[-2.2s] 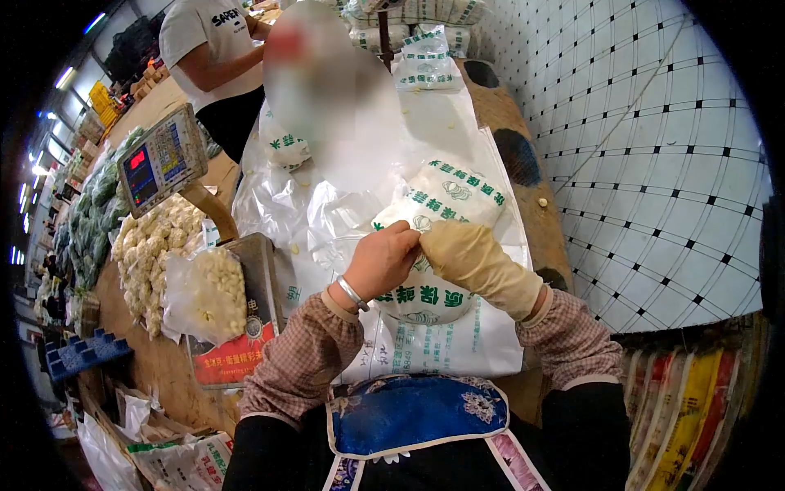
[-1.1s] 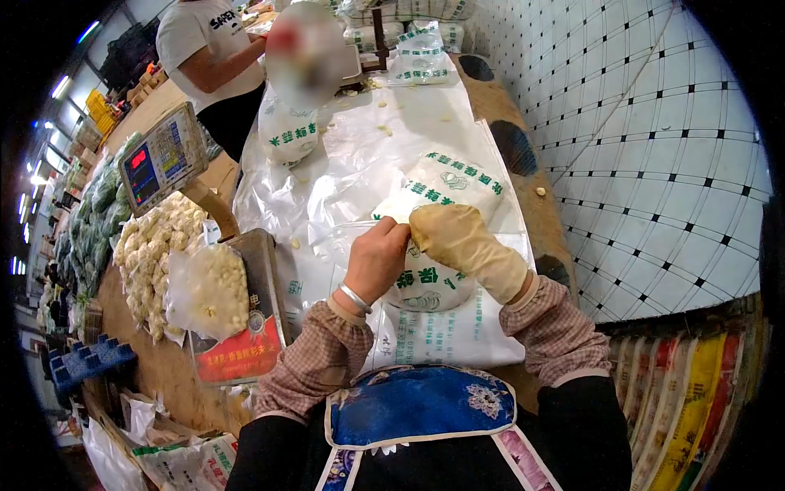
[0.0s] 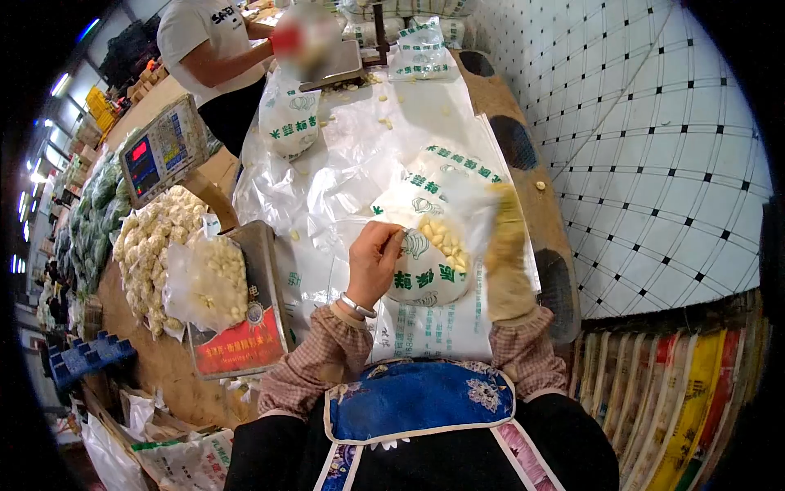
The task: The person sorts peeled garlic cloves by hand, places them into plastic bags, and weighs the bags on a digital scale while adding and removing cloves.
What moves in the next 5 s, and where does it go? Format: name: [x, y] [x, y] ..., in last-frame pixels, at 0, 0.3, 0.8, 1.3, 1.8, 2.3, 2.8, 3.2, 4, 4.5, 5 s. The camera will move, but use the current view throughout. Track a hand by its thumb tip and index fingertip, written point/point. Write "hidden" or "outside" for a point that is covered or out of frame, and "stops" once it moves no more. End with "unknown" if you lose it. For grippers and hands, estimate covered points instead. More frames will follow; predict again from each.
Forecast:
white garlic bag with green print: [429, 264] [432, 263] [401, 272] [398, 267] [350, 271] [350, 271] [350, 271] [411, 256] [387, 277] stops
torn piece of plastic: [472, 215] [484, 235] [186, 336] [153, 290] hidden hidden hidden hidden hidden hidden hidden
white garlic bag with green print: [290, 117] [290, 117] [290, 117] [290, 117] [290, 117] [290, 117] [290, 117] [290, 117] [356, 173] [341, 215] [286, 248]
left hand: [400, 232]/[400, 231] [404, 241]/[401, 222] [182, 339]/[178, 332] [145, 289]/[135, 287] [190, 322]/[186, 318] [187, 300]/[175, 287] [179, 333]/[169, 321] [258, 312]/[258, 293] [327, 220]/[328, 215] [282, 274]/[279, 258] [181, 358]/[177, 352]
right hand: [505, 191]/[489, 192] [539, 193]/[524, 182] [413, 239]/[428, 212] [424, 233]/[440, 203] [194, 316]/[185, 310] [220, 260]/[224, 230] [262, 259]/[261, 240] [451, 246]/[446, 244] [350, 215]/[349, 206] [361, 224]/[359, 212] [357, 201]/[363, 180]

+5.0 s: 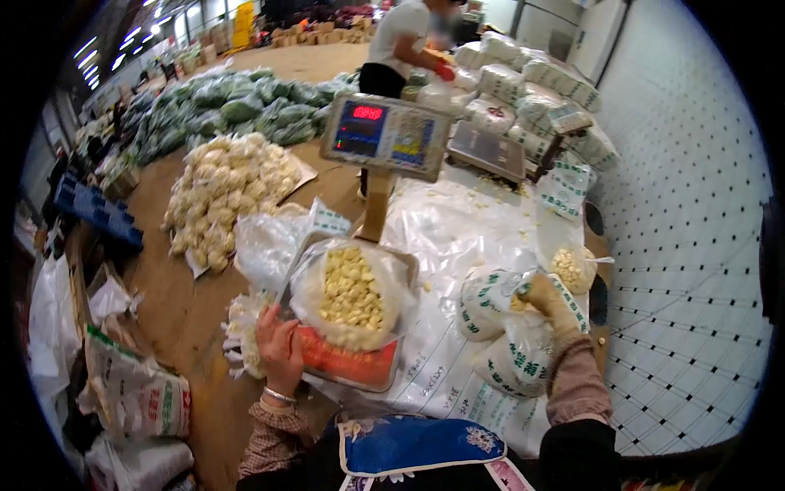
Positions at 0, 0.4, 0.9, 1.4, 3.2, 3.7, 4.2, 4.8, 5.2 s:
handful of peeled garlic cloves: [521, 301] [409, 279] hidden hidden hidden hidden hidden hidden hidden
left hand: [293, 332]/[294, 324] [306, 313]/[285, 292] [307, 303]/[291, 283] [294, 315]/[276, 295] unknown
right hand: [514, 296]/[520, 282] [395, 294]/[391, 276] [364, 258]/[354, 244] [513, 307]/[517, 304] unknown

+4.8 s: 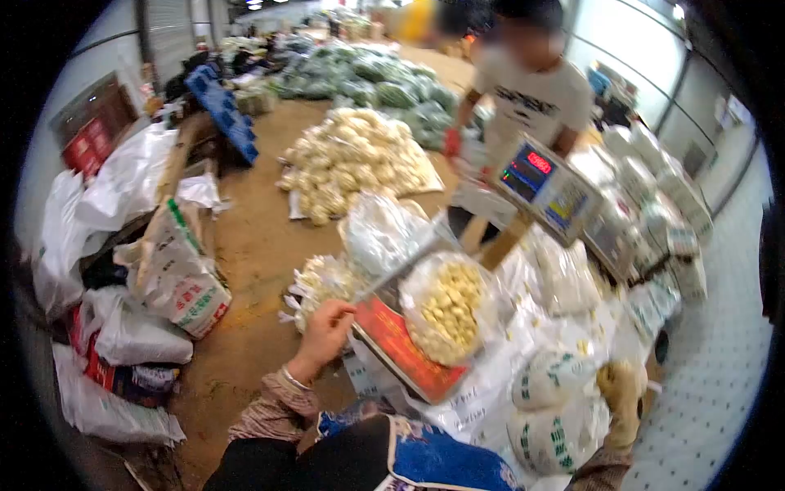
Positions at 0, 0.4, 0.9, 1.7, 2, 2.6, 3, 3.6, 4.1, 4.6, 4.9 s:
clear bag of peeled garlic: [449, 307] [449, 307] [449, 307] [475, 335] [448, 363] [438, 356] stops
left hand: [355, 316]/[357, 310] [409, 293]/[398, 279] [414, 283]/[416, 289] [451, 274]/[440, 226] [475, 340]/[480, 331] [449, 339]/[454, 328] [454, 329]/[456, 324] [470, 346]/[476, 354] [432, 332]/[425, 353] [456, 334]/[456, 352] [435, 310]/[444, 331]
right hand: [599, 371]/[600, 374] [454, 292]/[456, 284] [472, 332]/[513, 301] [561, 294]/[555, 293] [456, 345]/[463, 324] [473, 322]/[468, 315] [474, 314]/[467, 322] [491, 281]/[485, 290] [496, 301]/[495, 311] [455, 326]/[458, 318] [479, 335]/[481, 337]

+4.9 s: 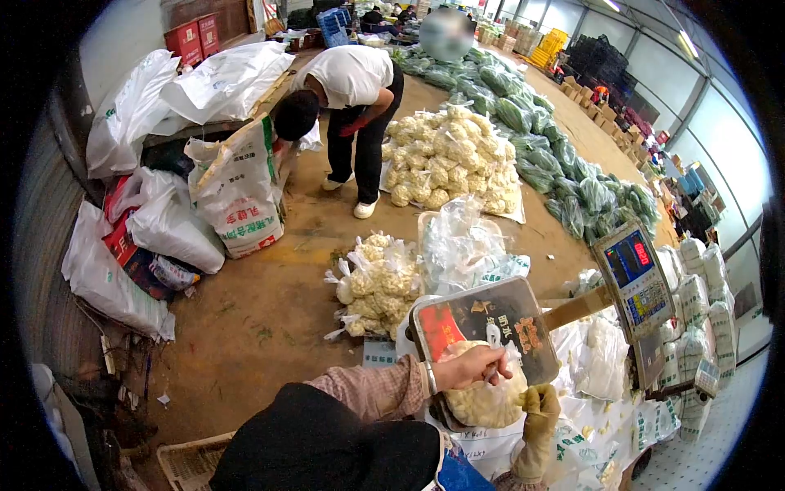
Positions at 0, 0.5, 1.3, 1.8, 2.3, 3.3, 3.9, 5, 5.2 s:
clear bag of peeled garlic: [483, 387] [480, 387] [480, 385] [481, 382] [487, 384] [286, 305] [322, 324] hidden hidden
left hand: [505, 348]/[504, 371] [507, 347]/[512, 369] [509, 393]/[536, 378] [476, 412]/[487, 405] [484, 402]/[480, 397] [297, 325]/[295, 335] [337, 259]/[335, 255] [420, 257]/[422, 256] [464, 280]/[468, 278]
right hand: [531, 387]/[531, 391] [517, 387]/[522, 386] [509, 381]/[509, 368] [528, 360]/[532, 369] [544, 371]/[543, 382] [513, 398]/[507, 402] [530, 402]/[521, 407] [519, 444]/[518, 446] [489, 459]/[499, 451]

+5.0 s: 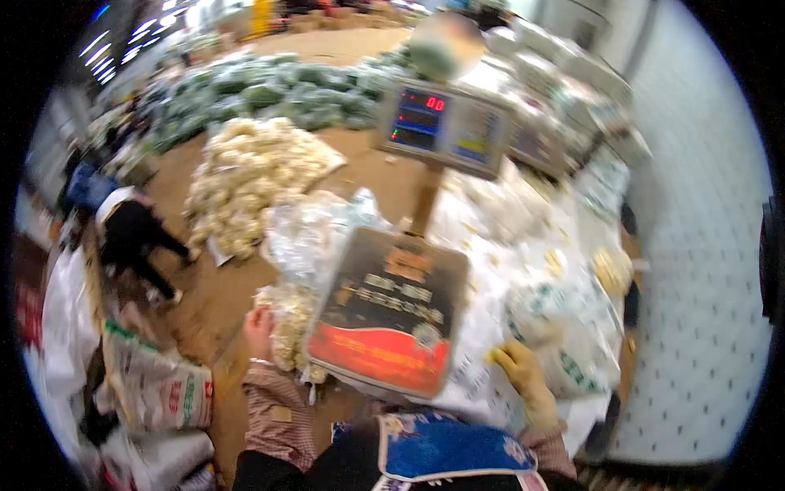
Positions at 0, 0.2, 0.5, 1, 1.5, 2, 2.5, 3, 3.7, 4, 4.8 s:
empty clear plastic bag: hidden hidden hidden hidden hidden [527, 197] [451, 282] [417, 332] [461, 301] [474, 308] [457, 328]
left hand: [267, 312]/[269, 308] [298, 305]/[301, 298] [384, 313]/[391, 307] [444, 334]/[449, 327] [416, 341]/[418, 331] [473, 331]/[468, 304] [476, 315]/[475, 302] [393, 324]/[427, 320] [173, 361]/[152, 352] [100, 402]/[83, 398] [114, 420]/[95, 412]
right hand: [496, 355]/[498, 354] [490, 383]/[492, 365] [532, 395]/[524, 391] [578, 238]/[572, 235] [492, 245]/[497, 234] [542, 209]/[546, 209] [451, 307]/[440, 292] [493, 335]/[447, 321] [498, 326]/[502, 308] [502, 314]/[499, 306] unknown

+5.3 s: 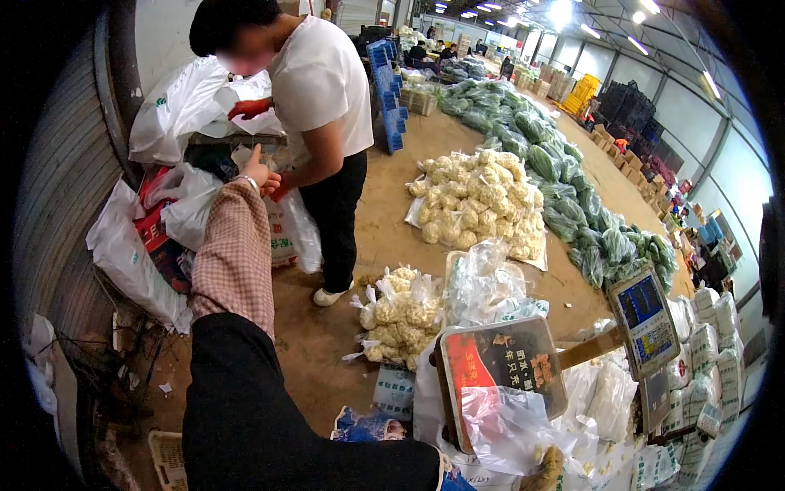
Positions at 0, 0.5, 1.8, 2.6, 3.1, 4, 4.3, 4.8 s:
empty clear plastic bag: [513, 430] [508, 427] [534, 414] [535, 394] [535, 368] [523, 376] [543, 385] [527, 383]
left hand: [266, 156]/[263, 151] [342, 169]/[349, 181] [497, 397]/[494, 393] [505, 359]/[511, 335] [501, 336]/[502, 320] [499, 403]/[512, 391] [518, 395]/[538, 382] [515, 339]/[529, 317]
right hand: [554, 453]/[544, 449] [543, 456]/[552, 446] [580, 429]/[593, 418] [592, 434]/[602, 420] [578, 404]/[580, 399] [575, 433]/[589, 426] outside [597, 465]/[595, 467]

